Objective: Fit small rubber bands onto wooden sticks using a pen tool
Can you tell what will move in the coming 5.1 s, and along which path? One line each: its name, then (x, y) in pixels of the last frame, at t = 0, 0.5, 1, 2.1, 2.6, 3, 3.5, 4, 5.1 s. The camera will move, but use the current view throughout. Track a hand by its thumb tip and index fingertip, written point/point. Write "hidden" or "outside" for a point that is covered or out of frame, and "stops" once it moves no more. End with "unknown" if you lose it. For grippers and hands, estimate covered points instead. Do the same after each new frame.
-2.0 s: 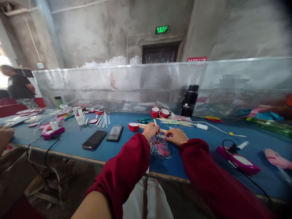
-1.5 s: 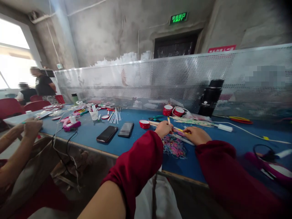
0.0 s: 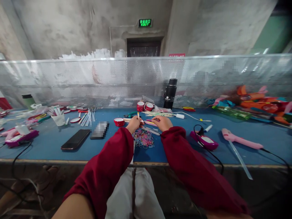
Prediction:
small wooden stick: (138, 116) (139, 115) (141, 115) (140, 115) (138, 114) (138, 114) (136, 113) (136, 113) (134, 110)
pink pen tool: (151, 123) (145, 122) (149, 118) (153, 117) (152, 115) (153, 121) (151, 126) stops
right hand: (152, 120)/(153, 121) (148, 122)/(148, 121) (151, 116)/(152, 117) (151, 115)/(151, 118) (150, 117)/(153, 120) (151, 120)/(153, 122) (155, 120)/(156, 122) (150, 122)/(154, 124) (141, 120)/(142, 121)

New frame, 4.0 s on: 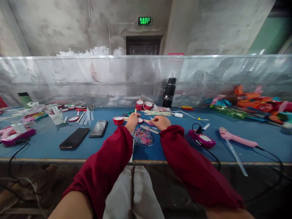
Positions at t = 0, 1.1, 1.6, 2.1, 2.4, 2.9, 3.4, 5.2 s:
small wooden stick: (136, 111) (134, 108) (130, 106) (133, 107) (133, 110) (132, 111) (135, 111) hidden
left hand: (138, 114)/(139, 115) (137, 110)/(139, 110) (134, 108)/(136, 108) (136, 109)/(138, 109) (137, 113)/(139, 112) (137, 114)/(138, 112) (139, 114)/(141, 113) unknown
right hand: (150, 121)/(154, 123) (141, 119)/(141, 119) unknown

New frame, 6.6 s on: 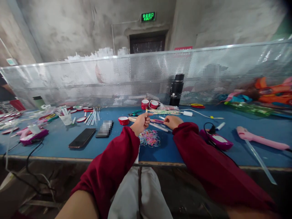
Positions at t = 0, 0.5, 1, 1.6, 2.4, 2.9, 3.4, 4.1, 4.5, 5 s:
left hand: (149, 114)/(152, 115) (145, 113)/(148, 114) (146, 115)/(146, 112) (146, 115)/(147, 113) (148, 117)/(147, 113) (146, 115)/(148, 113) (148, 113)/(149, 112) (146, 113)/(149, 111) (146, 114)/(147, 112) (148, 115)/(147, 112)

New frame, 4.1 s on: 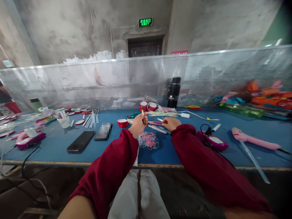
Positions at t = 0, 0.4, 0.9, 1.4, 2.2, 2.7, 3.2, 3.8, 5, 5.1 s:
small wooden stick: (143, 113) (143, 112) (143, 116) (144, 117) (143, 116) (138, 114) (143, 115) (149, 117) (139, 114) (139, 114)
white pen tool: (158, 130) (158, 130) (158, 130) (158, 130) (158, 130) (154, 123) (155, 116) (159, 116) (162, 117) (161, 118)
left hand: (144, 115)/(147, 113) (145, 116)/(146, 114) (146, 117)/(145, 114) (148, 120)/(146, 116) (147, 120)/(146, 116) (142, 117)/(142, 117) unknown
right hand: (163, 124)/(163, 124) (162, 124)/(163, 124) (162, 124)/(163, 124) (162, 124)/(163, 124) (159, 127)/(160, 127) (157, 125)/(158, 126) (156, 118)/(156, 118) (162, 110)/(159, 114) (156, 121)/(157, 116) (156, 122)/(157, 117)

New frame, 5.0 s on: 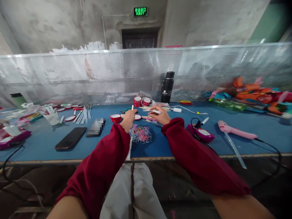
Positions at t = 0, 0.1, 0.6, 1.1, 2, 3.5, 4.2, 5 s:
small wooden stick: (133, 108) (132, 109) (140, 111) (144, 113) (145, 113) (143, 113) stops
left hand: (137, 111)/(137, 111) (136, 112)/(137, 111) (144, 115)/(146, 113) (150, 117)/(148, 117) (150, 117)/(147, 119) stops

